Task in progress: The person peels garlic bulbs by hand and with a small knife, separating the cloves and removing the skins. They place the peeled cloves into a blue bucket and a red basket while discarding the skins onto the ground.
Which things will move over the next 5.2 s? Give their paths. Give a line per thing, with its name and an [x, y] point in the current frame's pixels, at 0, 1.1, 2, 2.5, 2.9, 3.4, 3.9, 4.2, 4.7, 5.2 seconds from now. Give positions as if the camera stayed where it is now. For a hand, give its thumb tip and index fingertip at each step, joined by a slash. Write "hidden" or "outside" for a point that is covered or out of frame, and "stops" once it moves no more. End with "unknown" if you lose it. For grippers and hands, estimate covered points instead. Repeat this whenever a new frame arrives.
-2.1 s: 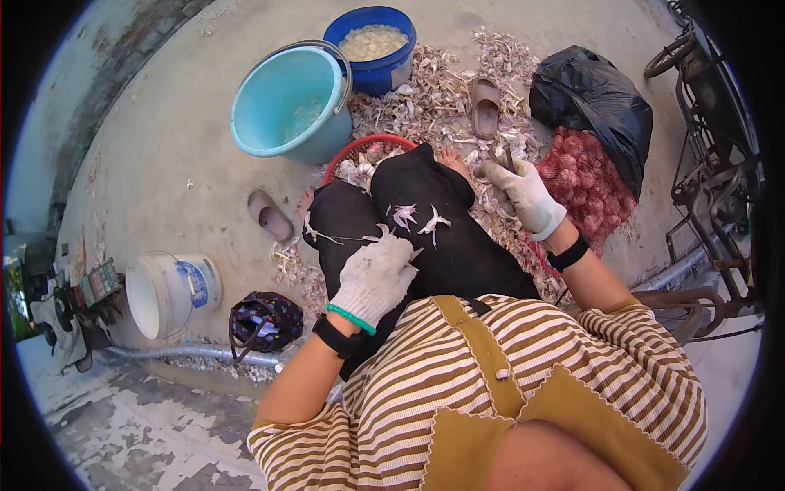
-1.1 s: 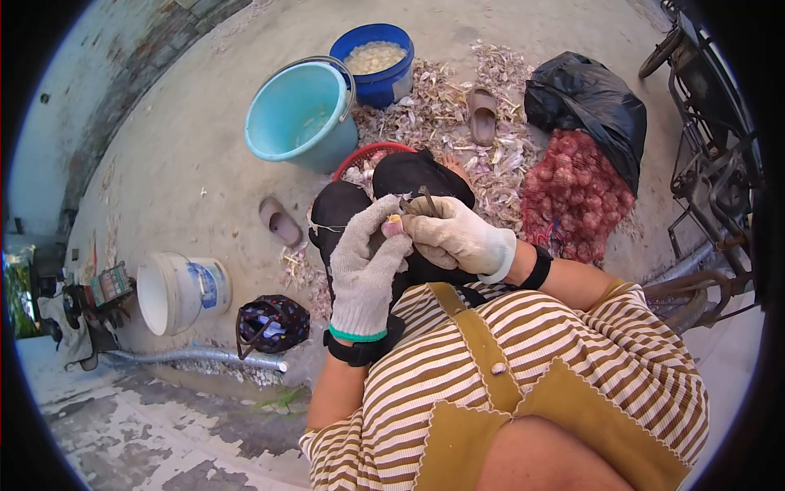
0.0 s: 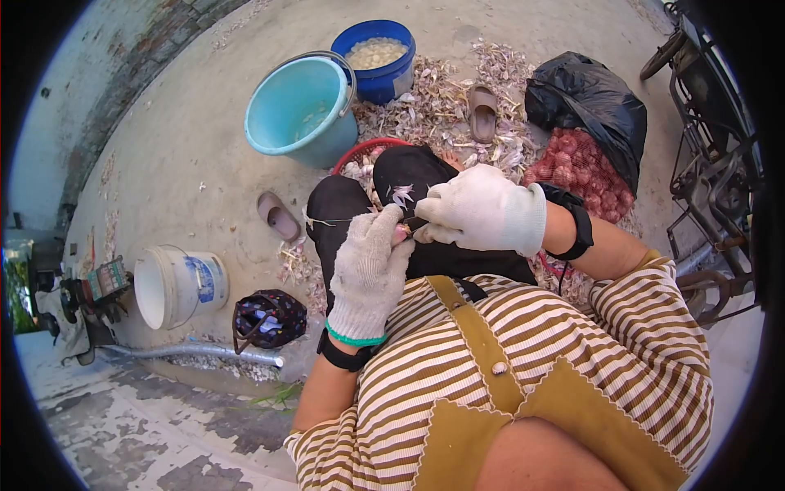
small knife: [415, 222] [432, 222] [415, 226] [410, 244] [412, 220] [407, 225] [411, 223] [438, 201] [417, 220] [433, 222]
garlic clove: [400, 232] [385, 247] [400, 235] [377, 225] [390, 228] [392, 231] [380, 229] [382, 223] [400, 229] [388, 237]
left hand: [404, 245]/[400, 208] [378, 248]/[396, 216] [405, 245]/[398, 209] [375, 227]/[378, 201] [397, 243]/[390, 205] [390, 237]/[388, 209] [385, 229]/[381, 205] [388, 227]/[377, 193] [401, 238]/[404, 208] [388, 243]/[388, 210]
right hand: [430, 238]/[438, 216] [442, 238]/[443, 229] [417, 242]/[428, 254] [422, 253]/[428, 248] [418, 230]/[435, 232] [412, 235]/[433, 242] [417, 237]/[427, 241] [439, 219]/[460, 209] [428, 234]/[440, 221] [438, 238]/[450, 229]

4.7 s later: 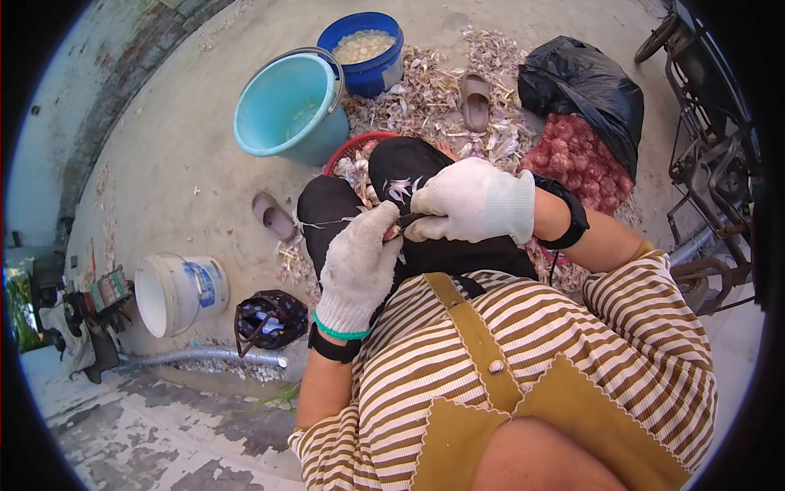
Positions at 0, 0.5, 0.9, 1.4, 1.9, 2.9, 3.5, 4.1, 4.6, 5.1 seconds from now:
small knife: [408, 220] [425, 220] [407, 224] [407, 226] [416, 224] [409, 216] [407, 223] [404, 226] [430, 210] [407, 229]
garlic clove: [391, 231] [378, 241] [390, 238] [398, 238] [399, 236] [380, 233] [386, 228] [388, 235] [343, 218] [269, 106]
left hand: [393, 239]/[394, 209] [378, 246]/[377, 212] [394, 252]/[399, 214] [399, 241]/[404, 210] [405, 246]/[399, 207] [384, 244]/[355, 204] [389, 240]/[375, 209] [373, 231]/[391, 211] [330, 213]/[338, 200] [246, 99]/[254, 108]
right hand: [420, 234]/[433, 220] [432, 237]/[443, 226] [420, 240]/[432, 229] [418, 238]/[432, 237] [422, 240]/[444, 225] [421, 229]/[440, 235] [420, 235]/[425, 233] [419, 235]/[420, 227] [432, 223]/[437, 232] [411, 245]/[416, 235]

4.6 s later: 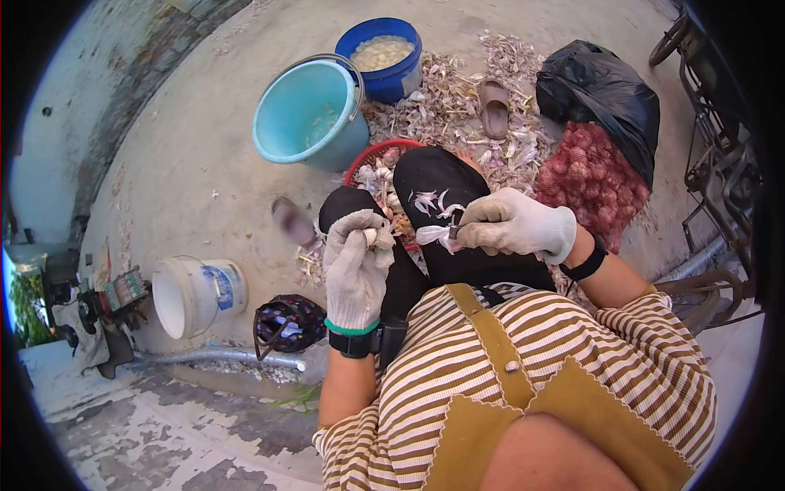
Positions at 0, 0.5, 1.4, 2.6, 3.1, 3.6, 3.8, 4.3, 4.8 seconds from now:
small knife: [455, 230] [430, 244] [503, 104] [481, 121] [478, 144] [475, 189] [479, 208] [496, 224] [492, 207]
garlic clove: [369, 236] [290, 116] hidden hidden hidden hidden hidden hidden hidden
garlic bulb with stalk: hidden hidden hidden [373, 138] [429, 179] [443, 210] [444, 220] [444, 240] [463, 238]
left hand: [356, 231]/[364, 218] [267, 109]/[275, 117] [380, 145]/[374, 159] [384, 151]/[372, 121] [447, 203]/[408, 137] [438, 214]/[418, 169] [432, 216]/[432, 181] [413, 192]/[445, 196] [418, 200]/[443, 189]
right hand: [457, 243]/[461, 250] [434, 260]/[439, 249] [509, 96]/[488, 119] [480, 125]/[466, 130] [444, 145]/[428, 157] [460, 203]/[441, 173] [450, 225]/[438, 194] [460, 250]/[448, 211] [470, 226]/[450, 208]

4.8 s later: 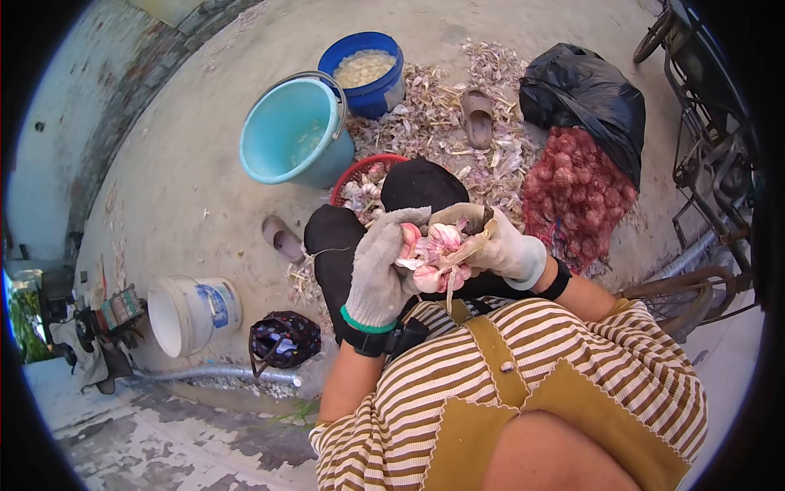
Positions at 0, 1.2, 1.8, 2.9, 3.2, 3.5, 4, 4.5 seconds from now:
small knife: [467, 227] [431, 257] [422, 209] [399, 240] [438, 216] [413, 196] [404, 232] [404, 243]
garlic bulb with stalk: [442, 258] [410, 293] stops
garlic clove: [410, 236] [366, 231] [373, 231] [359, 252] [354, 242] [358, 237] [378, 239] [383, 248]
garlic clove: [404, 248] [350, 232] [364, 241] [341, 261] [333, 254] [337, 245] [367, 256] [372, 263]
left hand: [394, 225]/[419, 211] [351, 230]/[353, 209] [382, 240]/[368, 209] [366, 260]/[355, 226] [348, 246]/[345, 216] [351, 242]/[353, 210] [394, 246]/[375, 219] [399, 254]/[379, 230]
right hand: [445, 248]/[427, 229] [421, 276]/[417, 256] [404, 220]/[416, 232] [404, 242]/[415, 259] [441, 222]/[452, 216] [422, 199]/[423, 216] [415, 243]/[420, 236] [416, 249]/[423, 256]

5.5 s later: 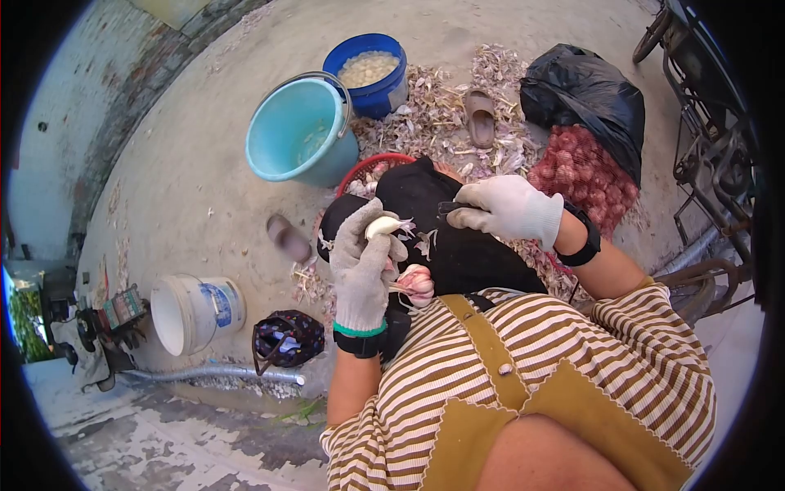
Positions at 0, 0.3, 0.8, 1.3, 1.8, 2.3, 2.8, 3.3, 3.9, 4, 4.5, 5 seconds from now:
small knife: [450, 207] [417, 219] [422, 220] [417, 236] [468, 210] [447, 189] [453, 177] [412, 175] [416, 191] [415, 192] [418, 204] [444, 189]
garlic clove: [383, 227] [390, 227] [401, 219] [403, 232] [381, 230] [344, 189] hidden hidden hidden hidden hidden hidden
garlic clove: [389, 263] [390, 261] [391, 259] [400, 263] [388, 265] [354, 219] [334, 175] [394, 179] [394, 192] [399, 193] [405, 204] [392, 201]
left hand: [383, 236]/[375, 205] [395, 236]/[380, 203] [383, 227]/[388, 199] [392, 226]/[414, 216] [400, 227]/[397, 211] [319, 181]/[352, 174] [284, 154]/[324, 143] [375, 169]/[400, 169] [397, 196]/[389, 168] [400, 198]/[396, 172] [413, 212]/[407, 183] [398, 206]/[396, 184]
right hand: [462, 220]/[472, 207] [429, 231]/[433, 220] [433, 234]/[435, 230] [426, 247]/[433, 240] [478, 216]/[472, 229] [452, 198]/[462, 201] [445, 193]/[442, 181] [403, 191]/[402, 180] [430, 194]/[431, 200] [429, 197]/[430, 202] [431, 200]/[431, 215] [451, 195]/[470, 194]

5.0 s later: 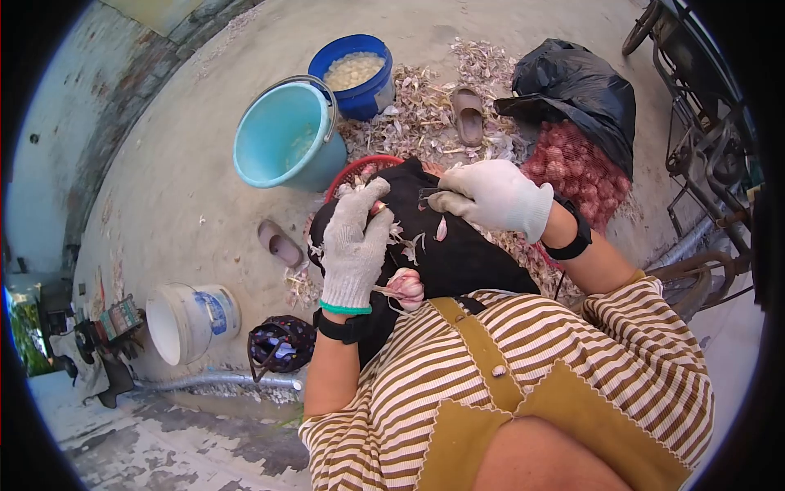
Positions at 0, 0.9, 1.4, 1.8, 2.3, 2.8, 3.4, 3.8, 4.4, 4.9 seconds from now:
small knife: [429, 193] [419, 204] [402, 220] [402, 222] [401, 220] [396, 221] [389, 236] [428, 243] [386, 216] [385, 226]
garlic clove: [377, 207] [374, 213] [377, 224] [384, 226] [386, 233] [387, 219] [385, 241] [335, 241] [367, 222] [371, 232]
left hand: [383, 212]/[380, 190] [375, 218]/[371, 193] [377, 226]/[378, 200] [365, 216]/[386, 210] [379, 226]/[391, 211] [393, 229]/[386, 198] [367, 237]/[395, 223] [311, 236]/[341, 218] [353, 220]/[364, 204] [365, 234]/[378, 207]
right hand: [436, 199]/[456, 196] [426, 215]/[437, 214] [421, 222]/[420, 221] [420, 229]/[432, 225] [414, 227]/[430, 223] [409, 221]/[414, 225] [404, 244]/[398, 241] [437, 240]/[431, 257] [402, 231]/[408, 217] [389, 227]/[407, 238]

